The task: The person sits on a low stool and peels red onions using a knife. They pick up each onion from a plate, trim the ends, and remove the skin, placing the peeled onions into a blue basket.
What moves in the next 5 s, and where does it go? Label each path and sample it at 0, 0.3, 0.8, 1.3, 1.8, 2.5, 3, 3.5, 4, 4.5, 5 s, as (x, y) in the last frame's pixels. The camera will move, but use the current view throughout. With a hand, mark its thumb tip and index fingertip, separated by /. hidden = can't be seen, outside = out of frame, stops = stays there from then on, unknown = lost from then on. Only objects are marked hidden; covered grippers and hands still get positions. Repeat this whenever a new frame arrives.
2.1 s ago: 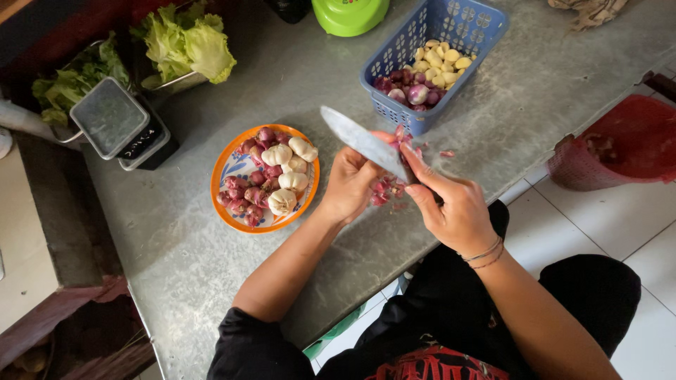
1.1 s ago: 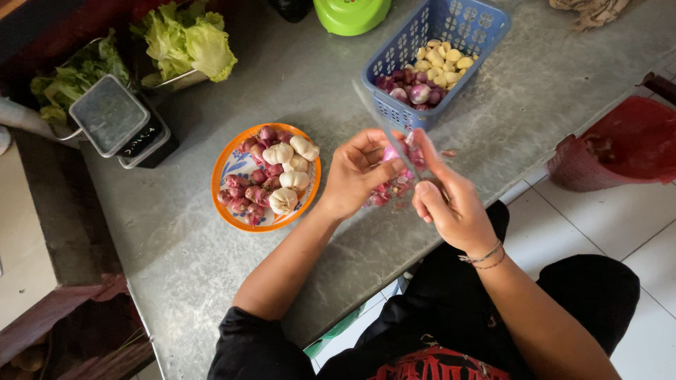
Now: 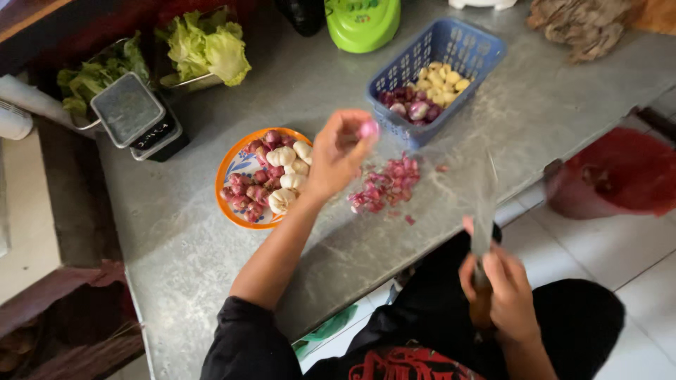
kitchen knife with wooden handle: (482, 243) (514, 262) (530, 267) (518, 273) (525, 272) (522, 283) (511, 283) (484, 256) (465, 204) (421, 189) (402, 208)
small red onion: (368, 130) (383, 117) (409, 95) stops
small red onion: hidden hidden hidden hidden hidden hidden hidden (274, 158) (391, 159) (406, 179) (404, 179)
left hand: (374, 133)/(370, 118) (394, 78)/(392, 64) (311, 120)/(312, 100) (241, 215)/(220, 207) (232, 206)/(219, 204) (232, 208)/(227, 199) (219, 208)/(216, 197) (282, 171)/(265, 142) (379, 170)/(390, 139) (392, 189)/(396, 165) (399, 204)/(404, 165)
right hand: (486, 248)/(466, 221) (519, 281)/(498, 257) (540, 286)/(514, 263) (526, 292)/(503, 270) (535, 290)/(512, 267) (532, 298)/(504, 274) (519, 298)/(494, 274) (490, 269)/(467, 243) (473, 234)/(455, 181) (430, 230)/(427, 173) (414, 233)/(422, 179)

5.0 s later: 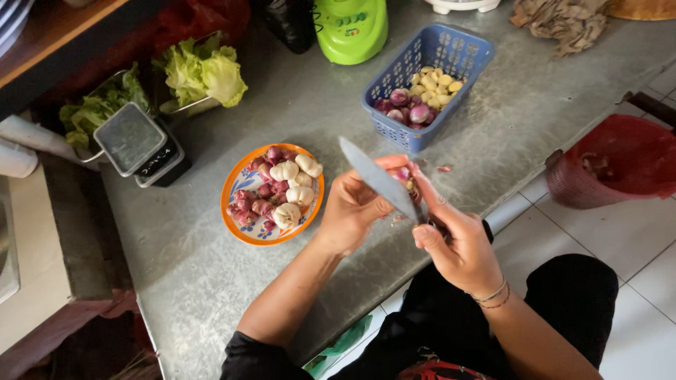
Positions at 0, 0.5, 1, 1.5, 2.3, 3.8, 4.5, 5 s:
kitchen knife with wooden handle: (402, 203) (398, 193) (432, 171) (416, 186) (388, 194) (411, 178) (422, 173) (410, 187)
small red onion: (402, 175) (407, 171) (390, 169) (378, 164) (384, 173) (381, 179) (378, 168) (378, 168)
left hand: (399, 199)/(401, 162) (399, 191)/(402, 167) (386, 177)/(396, 154) (378, 171)/(385, 147) (379, 186)/(389, 162) (379, 185)/(387, 164) (371, 175)/(374, 154) (376, 177)/(378, 156)
right hand: (416, 226)/(420, 174) (415, 215)/(417, 172) (440, 186)/(417, 187) (419, 189)/(403, 168) (406, 214)/(400, 167) (422, 195)/(405, 211) (425, 188)/(405, 171) (407, 199)/(402, 153)

